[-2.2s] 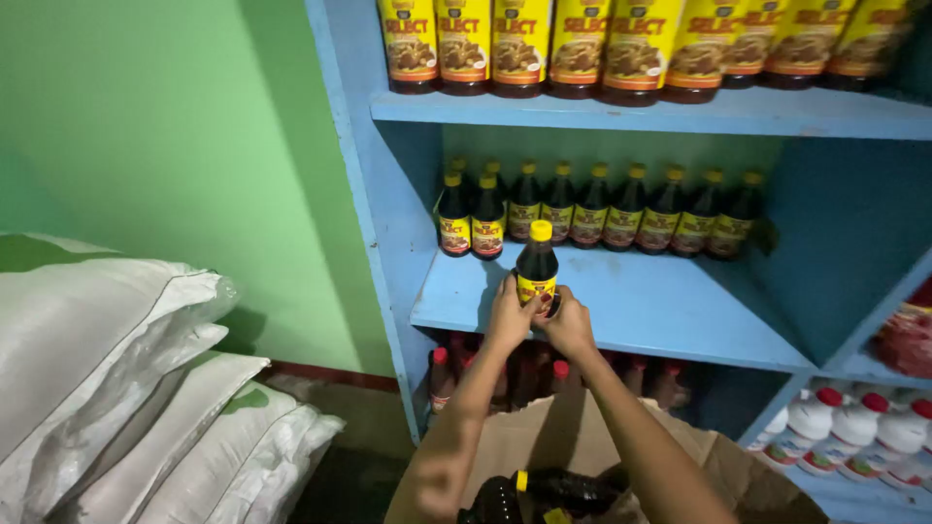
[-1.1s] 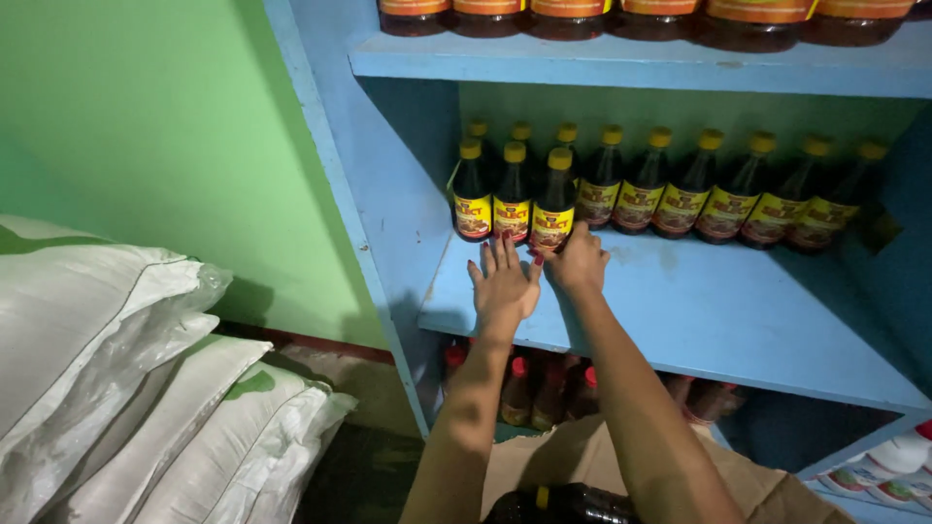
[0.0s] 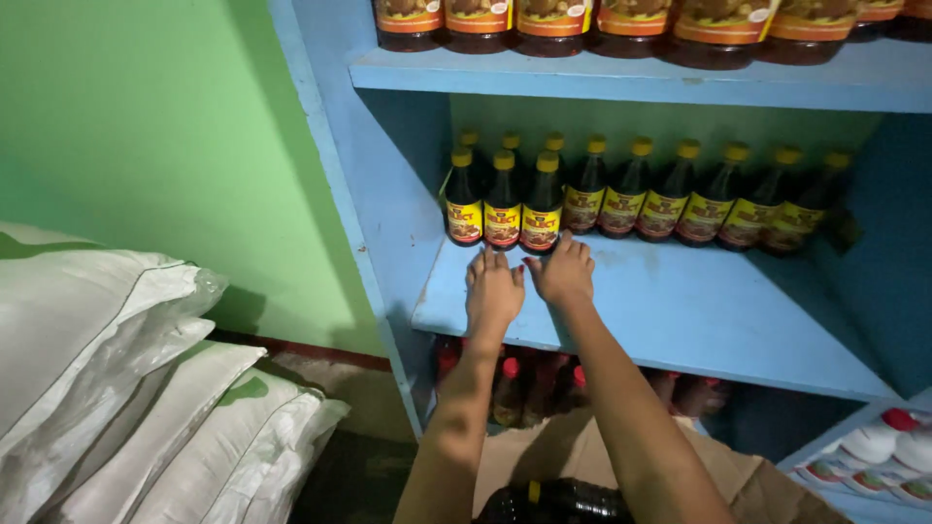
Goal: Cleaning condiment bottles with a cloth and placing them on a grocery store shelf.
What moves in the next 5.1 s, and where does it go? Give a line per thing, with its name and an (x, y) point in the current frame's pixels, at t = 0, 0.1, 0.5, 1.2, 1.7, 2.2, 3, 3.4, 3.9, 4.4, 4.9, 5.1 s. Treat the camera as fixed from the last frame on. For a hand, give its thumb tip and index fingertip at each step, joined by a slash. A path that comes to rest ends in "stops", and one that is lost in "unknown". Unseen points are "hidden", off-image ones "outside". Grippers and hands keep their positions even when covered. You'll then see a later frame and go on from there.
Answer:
dark sauce bottle with yellow cap and label: (578, 499) (578, 499) (578, 499) (578, 499) (578, 499) (613, 489) outside hidden outside outside outside outside
beige cleaning cloth: hidden hidden outside (623, 494) (670, 468) (719, 445) (717, 439) outside outside (726, 464) outside outside
left hand: (519, 273)/(502, 258) (518, 283)/(512, 272) (537, 318)/(513, 287) (578, 396)/(569, 396) (549, 416)/(531, 419) (565, 428)/(532, 426) (630, 411)/(610, 391) (738, 463)/(723, 418) outside/(702, 493) outside outside/(650, 455) outside/(683, 488)
right hand: (529, 260)/(567, 235) (533, 267)/(569, 246) (554, 305)/(570, 282) (626, 480)/(651, 439) (688, 438)/(684, 431) (763, 412)/(753, 407) (754, 420)/(746, 405) (661, 472)/(694, 392) (759, 443)/(784, 428) (788, 454)/(760, 434) (804, 470)/(797, 414) (767, 461)/(776, 417)

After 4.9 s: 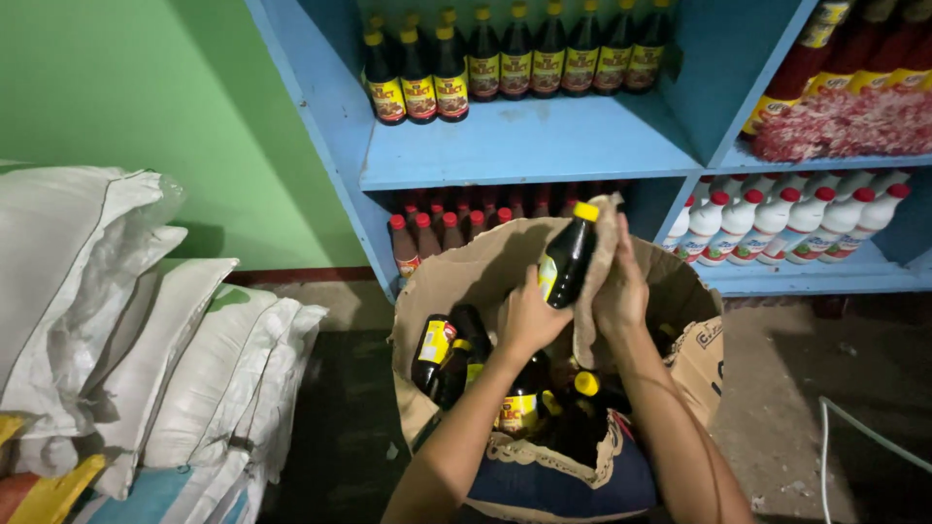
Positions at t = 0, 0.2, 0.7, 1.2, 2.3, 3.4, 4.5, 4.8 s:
dark sauce bottle with yellow cap and label: (566, 262) (584, 269) (602, 321) (586, 297) (590, 300) (591, 296) (476, 246) (507, 247)
beige cleaning cloth: (596, 277) (610, 280) (598, 286) (609, 304) (618, 300) (618, 307) (565, 313) (506, 311)
left hand: (575, 310)/(542, 275) (596, 320)/(563, 287) (586, 314)/(614, 341) (573, 335)/(561, 287) (596, 352)/(566, 298) (601, 335)/(573, 291) (462, 256)/(474, 240) (481, 258)/(484, 251)
right hand: (626, 243)/(626, 215) (613, 253)/(619, 226) (638, 253)/(648, 239) (616, 250)/(620, 249) (628, 250)/(622, 250) (625, 246)/(626, 255) (607, 267)/(615, 263) (509, 314)/(507, 299)

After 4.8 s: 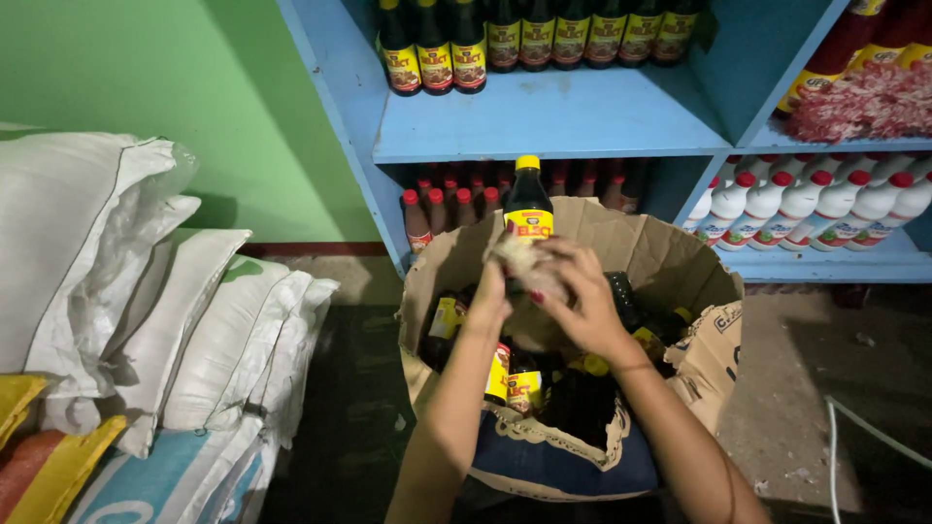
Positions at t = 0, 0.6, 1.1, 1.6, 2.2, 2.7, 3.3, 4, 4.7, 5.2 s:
dark sauce bottle with yellow cap and label: (529, 221) (541, 225) (561, 257) (526, 233) (544, 254) (549, 248) (542, 252) (550, 271) (547, 267) (537, 247)
beige cleaning cloth: (530, 284) (525, 302) (571, 332) (521, 298) (570, 287) (554, 305) (557, 315) (579, 310) (572, 310) (548, 320)
left hand: (502, 231)/(504, 225) (524, 231)/(543, 240) (548, 245)/(556, 244) (503, 222)/(518, 246) (523, 240)/(535, 247) (520, 239)/(541, 249) (527, 229)/(549, 241) (551, 249)/(557, 254) (541, 250)/(545, 249) (518, 230)/(525, 224)
right hand: (533, 287)/(532, 272) (533, 290)/(525, 286) (615, 244)/(608, 233) (542, 295)/(522, 287) (574, 264)/(580, 243) (546, 295)/(549, 275) (552, 293)/(554, 274) (580, 259)/(588, 245) (575, 266)/(578, 253) (544, 317)/(543, 297)

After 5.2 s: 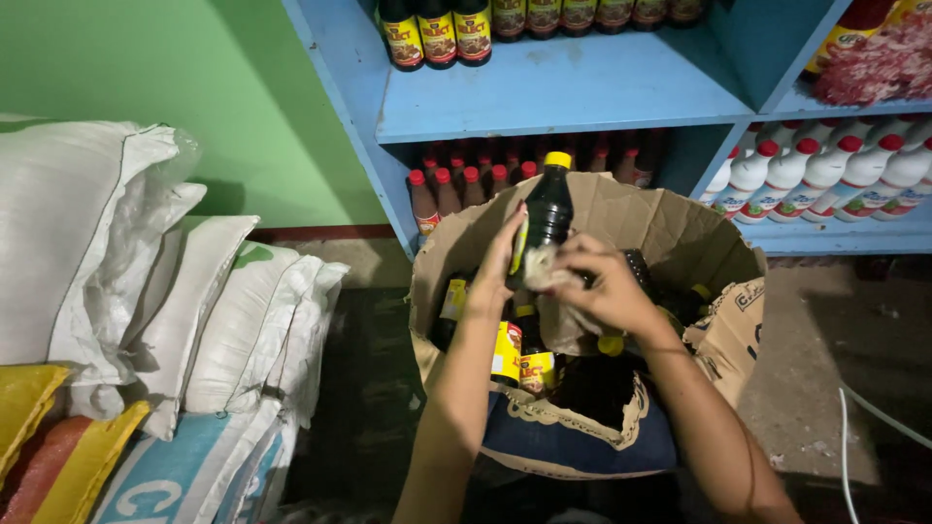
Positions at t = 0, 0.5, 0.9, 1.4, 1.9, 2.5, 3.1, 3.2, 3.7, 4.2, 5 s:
dark sauce bottle with yellow cap and label: (543, 223) (552, 251) (553, 245) (543, 233) (549, 238) (553, 244) (532, 234) (537, 240) (547, 247) (535, 245) (527, 232)
beige cleaning cloth: (555, 295) (583, 288) (581, 286) (553, 289) (568, 287) (589, 281) (548, 297) (557, 293) (580, 289) (563, 296) (548, 305)
left hand: (524, 206)/(531, 199) (539, 215)/(549, 215) (543, 207)/(556, 214) (518, 208)/(534, 209) (535, 209)/(533, 202) (537, 221)/(547, 230) (518, 208)/(542, 214) (522, 220)/(534, 219) (537, 224)/(541, 227) (511, 219)/(532, 223) (511, 213)/(533, 218)
right hand: (551, 293)/(549, 273) (580, 251)/(587, 234) (579, 240)/(587, 230) (549, 276)/(548, 262) (562, 264)/(567, 249) (592, 226)/(603, 213) (538, 301)/(537, 282) (547, 277)/(549, 261) (569, 251)/(581, 240) (555, 266)/(563, 253) (530, 312)/(538, 296)

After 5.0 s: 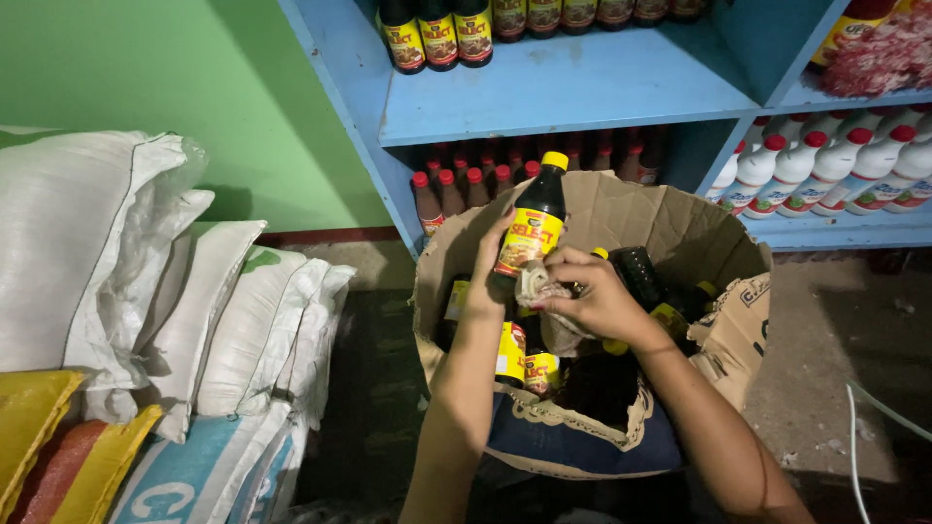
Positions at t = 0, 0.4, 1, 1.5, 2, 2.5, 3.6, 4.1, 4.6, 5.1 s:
dark sauce bottle with yellow cap and label: (532, 229) (544, 243) (532, 226) (547, 243) (528, 229) (546, 238) (547, 236) (543, 231) (552, 237) (545, 230)
beige cleaning cloth: (552, 301) (586, 287) (550, 303) (582, 285) (554, 302) (579, 285) (579, 286) (564, 297) (578, 290) (570, 298)
left hand: (515, 210)/(537, 215) (525, 219)/(543, 223) (518, 210)/(538, 215) (530, 224)/(548, 229) (508, 198)/(546, 205) (525, 221)/(536, 217) (527, 224)/(540, 226) (522, 219)/(535, 215) (524, 226)/(546, 229) (529, 223)/(545, 223)
right hand: (534, 309)/(542, 293) (583, 237)/(598, 230) (534, 309)/(538, 293) (578, 242)/(596, 234) (539, 304)/(547, 288) (579, 244)/(592, 241) (581, 240)/(593, 231) (549, 287)/(563, 276) (581, 240)/(592, 234) (555, 273)/(567, 261)

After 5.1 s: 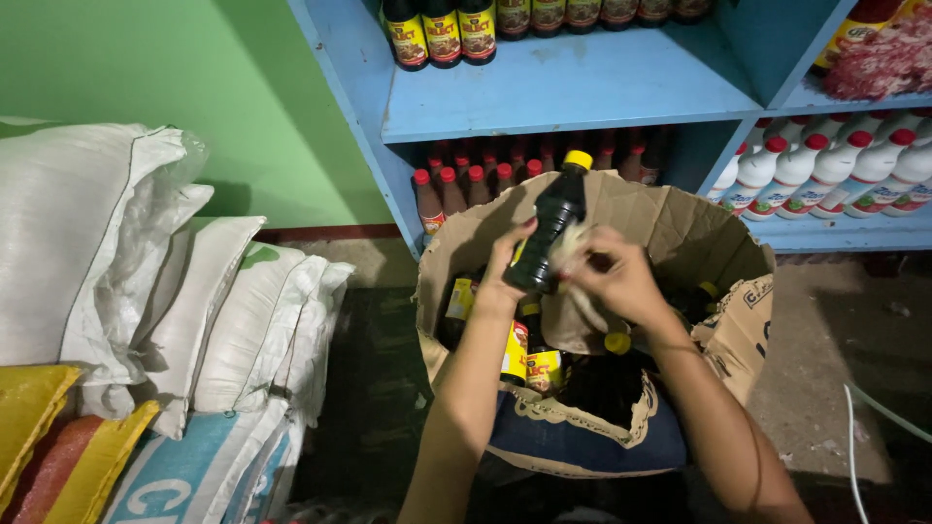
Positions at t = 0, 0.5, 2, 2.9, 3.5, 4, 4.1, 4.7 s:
dark sauce bottle with yellow cap and label: (548, 229) (552, 229) (561, 237) (559, 240) (557, 220) (574, 241) (575, 238) (561, 225)
beige cleaning cloth: (572, 295) (573, 291) (592, 284) (595, 284) (577, 293) (605, 270) (604, 267) (568, 290)
left hand: (532, 221)/(547, 221) (530, 218)/(546, 218) (537, 221)/(558, 225) (537, 232)/(543, 232) (535, 205)/(552, 219) (568, 233)/(573, 228) (569, 229)/(575, 227) (549, 218)/(553, 210)
right hand: (558, 271)/(570, 259) (564, 262)/(573, 253) (604, 223)/(619, 220) (589, 243)/(608, 239) (561, 287)/(575, 277) (617, 211)/(627, 201) (617, 208)/(628, 201) (560, 272)/(566, 259)

